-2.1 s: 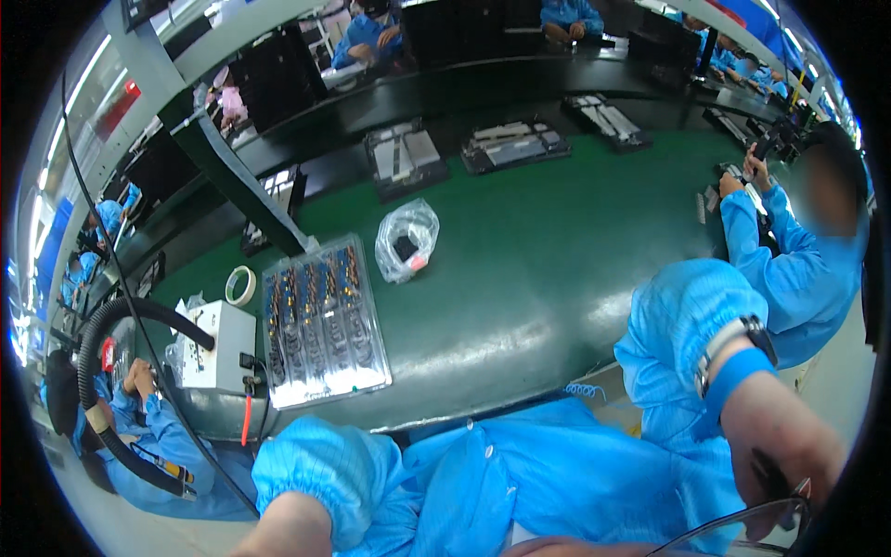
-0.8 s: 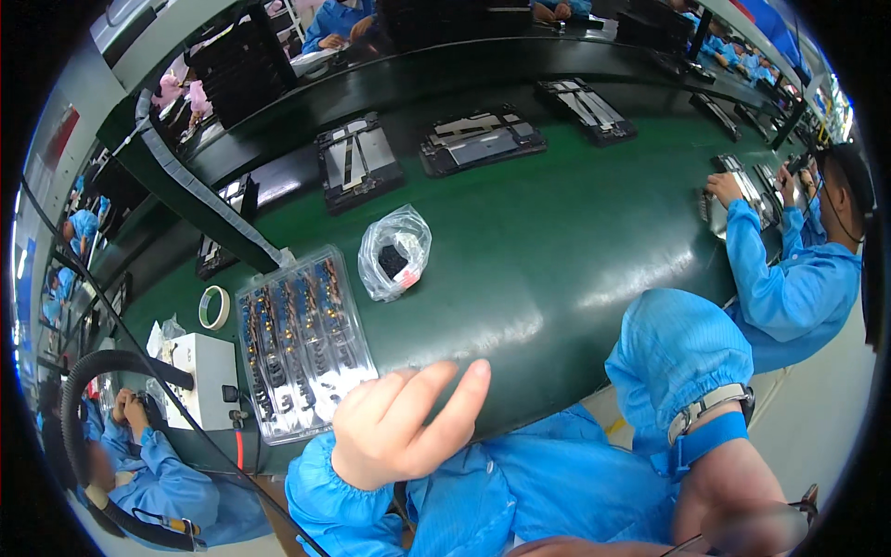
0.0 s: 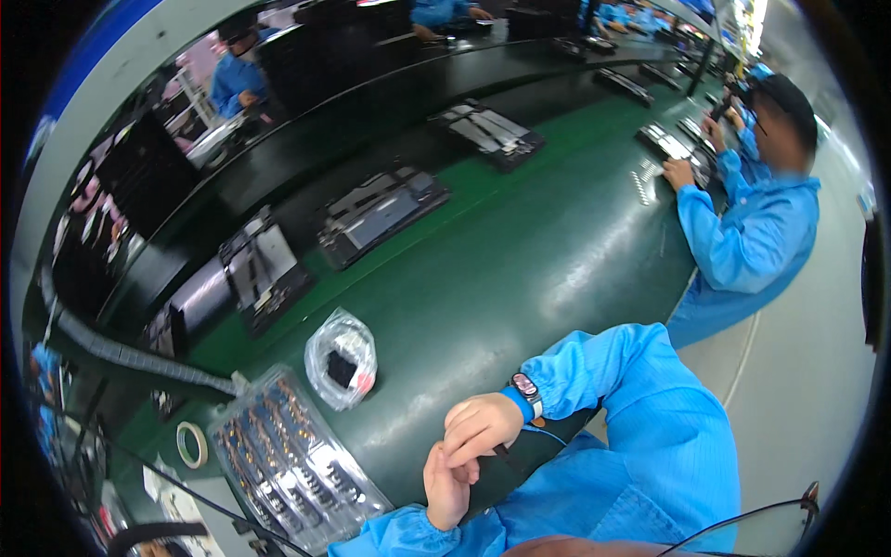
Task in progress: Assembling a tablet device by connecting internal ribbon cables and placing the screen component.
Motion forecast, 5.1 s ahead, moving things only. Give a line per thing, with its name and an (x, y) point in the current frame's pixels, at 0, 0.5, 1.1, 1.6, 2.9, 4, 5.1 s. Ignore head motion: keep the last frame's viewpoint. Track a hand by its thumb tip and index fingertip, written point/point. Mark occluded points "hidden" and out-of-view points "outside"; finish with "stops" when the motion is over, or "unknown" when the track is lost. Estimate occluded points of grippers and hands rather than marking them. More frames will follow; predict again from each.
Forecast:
open tablet screen assembly: (486, 134) (486, 134) (486, 134) (471, 128) (456, 437) (467, 426) (467, 426)
black tweezers: (503, 451) (487, 445) hidden hidden (582, 311) (384, 320) hidden
left hand: (434, 447)/(461, 445) (415, 447)/(453, 457) (459, 445)/(487, 466) (494, 425)/(515, 445) (487, 499)/(442, 481) (426, 397)/(382, 378) outside
right hand: (468, 452)/(449, 459) (461, 454)/(451, 460) (508, 172)/(510, 169) (495, 134)/(504, 148) (553, 321)/(551, 326) (381, 340)/(370, 331) outside

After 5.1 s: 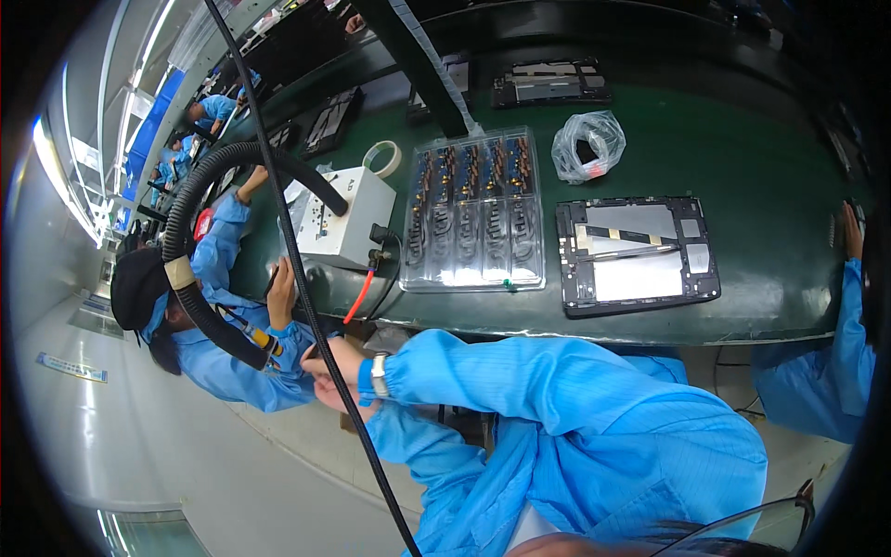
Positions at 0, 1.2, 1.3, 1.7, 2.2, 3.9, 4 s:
black tweezers: hidden (698, 190) (674, 188) (667, 200) (671, 202) (682, 163) (673, 167)
left hand: (320, 366)/(317, 344) (632, 250)/(647, 229) (614, 224)/(620, 203) (617, 226)/(620, 200) (620, 230)/(625, 199) (608, 233)/(612, 210) (618, 214)/(623, 195)
right hand: (303, 361)/(304, 364) (673, 200)/(667, 186) (655, 201)/(649, 190) (648, 209)/(643, 198) (649, 211)/(645, 199) (662, 174)/(652, 164) (651, 175)/(644, 164)

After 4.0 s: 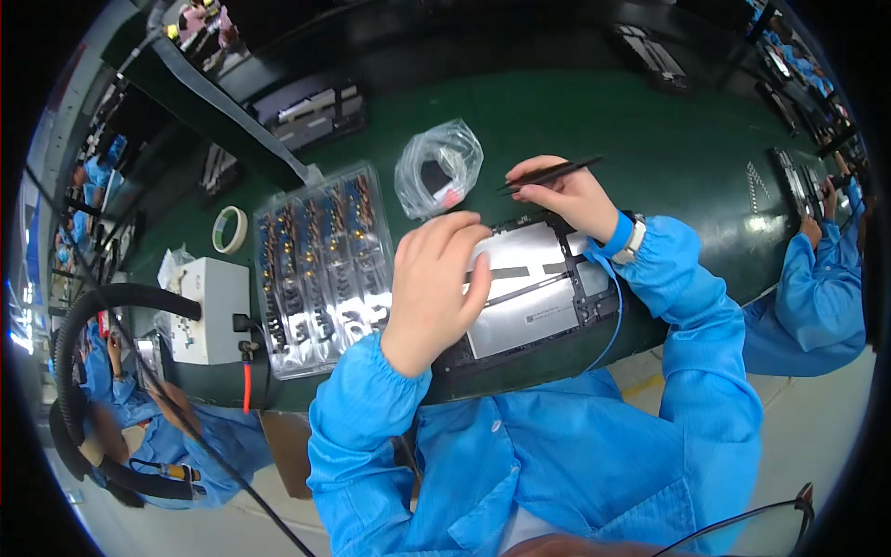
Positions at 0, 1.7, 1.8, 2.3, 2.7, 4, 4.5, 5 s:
black tweezers: (550, 174) (544, 208) (542, 210) (554, 263) (546, 304) (554, 189) (635, 269) (271, 453)
right hand: (522, 191)/(512, 178) (520, 229)/(512, 218) (520, 230)/(511, 220) (534, 255)/(522, 244) (528, 290)/(517, 282) (532, 209)/(523, 205) (600, 309)/(587, 300) (255, 461)/(256, 467)

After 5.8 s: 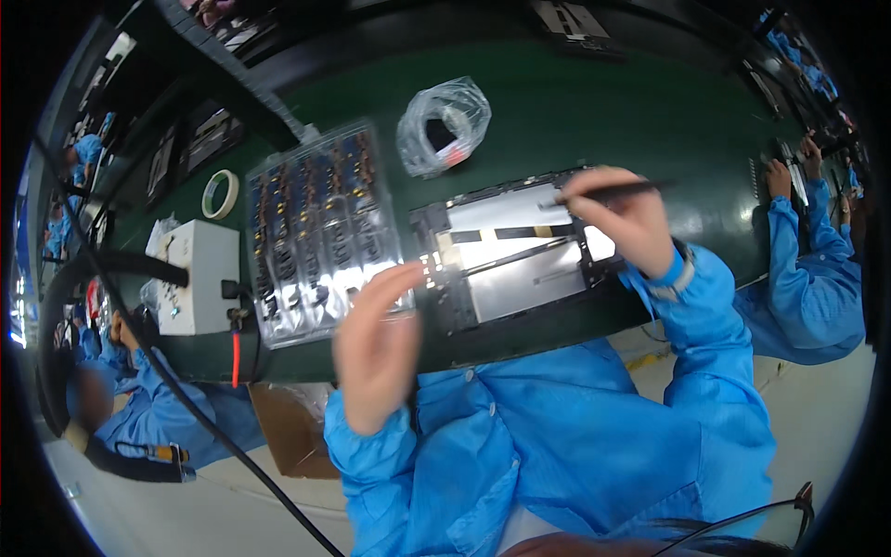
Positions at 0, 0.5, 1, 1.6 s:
black tweezers: (610, 192) (551, 174) (553, 177) (558, 178)
left hand: (379, 321)/(384, 279) (493, 212)/(487, 187) (493, 221)/(501, 186) (486, 218)/(479, 174)
right hand: (569, 217)/(560, 202) (526, 191)/(519, 180) stops

